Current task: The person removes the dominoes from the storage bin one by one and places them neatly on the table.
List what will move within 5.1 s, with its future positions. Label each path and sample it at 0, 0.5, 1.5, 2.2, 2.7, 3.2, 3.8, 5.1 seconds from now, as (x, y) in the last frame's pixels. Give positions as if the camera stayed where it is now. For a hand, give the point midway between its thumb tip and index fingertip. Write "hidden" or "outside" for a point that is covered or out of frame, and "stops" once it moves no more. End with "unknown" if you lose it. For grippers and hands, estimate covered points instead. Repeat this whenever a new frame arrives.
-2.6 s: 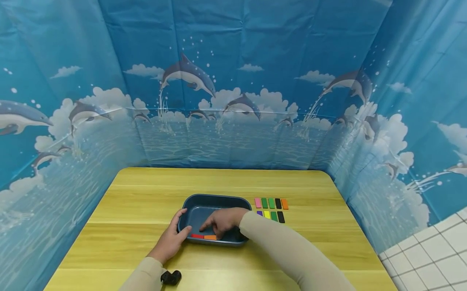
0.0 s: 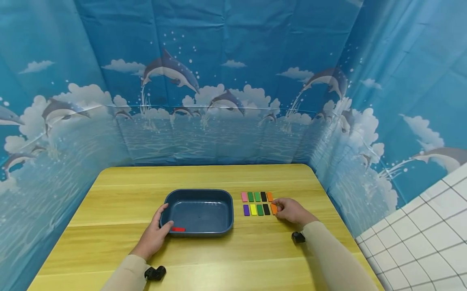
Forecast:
red domino: (179, 230) (179, 230) (179, 230) (179, 230) (179, 230) (179, 230) (177, 228) (227, 196)
right hand: (281, 210) (281, 211) (258, 192) (202, 203) (188, 223) (186, 230) (187, 230) (236, 198)

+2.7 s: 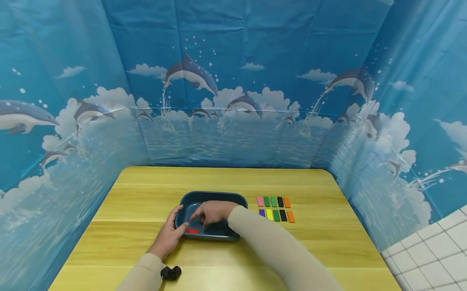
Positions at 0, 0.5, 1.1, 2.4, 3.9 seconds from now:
red domino: (193, 231) (193, 231) (194, 231) (246, 200) hidden
right hand: (203, 225) (202, 231) (202, 231) (252, 202) unknown

